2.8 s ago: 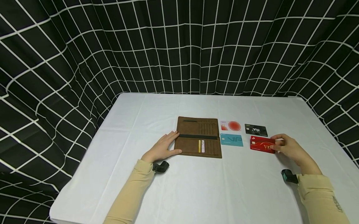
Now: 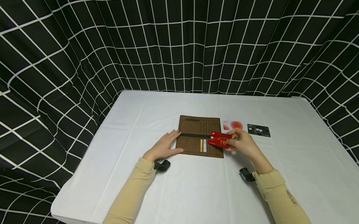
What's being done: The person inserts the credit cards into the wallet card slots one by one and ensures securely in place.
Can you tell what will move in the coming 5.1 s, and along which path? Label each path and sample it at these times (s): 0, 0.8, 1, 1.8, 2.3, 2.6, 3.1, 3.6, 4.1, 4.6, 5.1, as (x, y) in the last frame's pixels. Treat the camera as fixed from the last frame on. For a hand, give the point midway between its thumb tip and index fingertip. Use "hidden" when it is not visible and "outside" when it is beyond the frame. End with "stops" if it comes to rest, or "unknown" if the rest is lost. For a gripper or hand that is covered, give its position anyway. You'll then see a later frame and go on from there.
red VIP card: (220, 140) (218, 145) (218, 146) (218, 147) (216, 147) (214, 146) (210, 145) stops
right hand: (231, 138) (229, 142) (228, 142) (228, 143) (226, 142) (224, 142) (218, 142) (218, 142) (222, 145) (220, 147) (218, 147)

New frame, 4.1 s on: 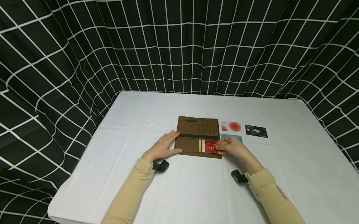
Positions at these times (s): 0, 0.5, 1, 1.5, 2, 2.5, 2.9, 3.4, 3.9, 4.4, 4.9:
right hand: (220, 146) (219, 147) (216, 147) (214, 147) (212, 147) (212, 147) (212, 147) (211, 148) (211, 146) (218, 142) (233, 134)

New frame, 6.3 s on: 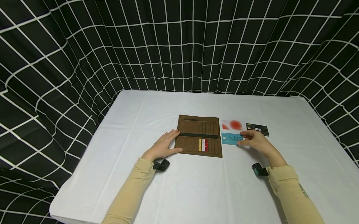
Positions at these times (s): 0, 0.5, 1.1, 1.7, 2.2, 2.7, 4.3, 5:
light blue VIP card: (233, 139) (233, 139) (234, 138) (234, 138) (234, 137) (229, 137) (219, 147) (219, 146)
right hand: (242, 139) (243, 140) (244, 141) (245, 137) (243, 135) (238, 135) (230, 144) (228, 143)

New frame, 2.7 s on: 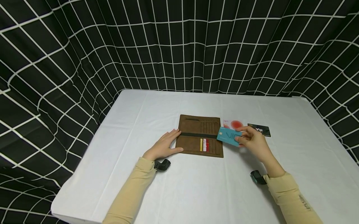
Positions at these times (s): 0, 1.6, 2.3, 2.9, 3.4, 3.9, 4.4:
light blue VIP card: (230, 137) (220, 147) (220, 146) (215, 146) (213, 146) stops
right hand: (239, 135) (231, 144) (229, 143) (224, 143) (221, 141) (224, 143) (225, 144)

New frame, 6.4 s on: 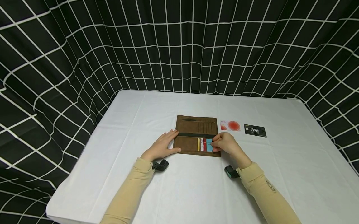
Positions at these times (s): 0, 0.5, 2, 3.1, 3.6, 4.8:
right hand: (215, 143) (213, 143) (223, 142) (253, 133) (265, 129) (267, 128)

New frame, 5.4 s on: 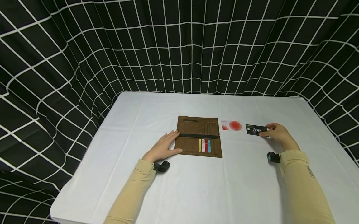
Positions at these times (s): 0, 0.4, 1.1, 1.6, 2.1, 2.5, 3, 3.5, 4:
black VIP card: (257, 130) (258, 130) (259, 130) (253, 133) (239, 138) (230, 140) (225, 142) (223, 145) (222, 147)
right hand: (267, 130) (269, 130) (270, 128) (264, 132) (251, 137) (241, 139) (235, 140) (233, 143) (232, 144)

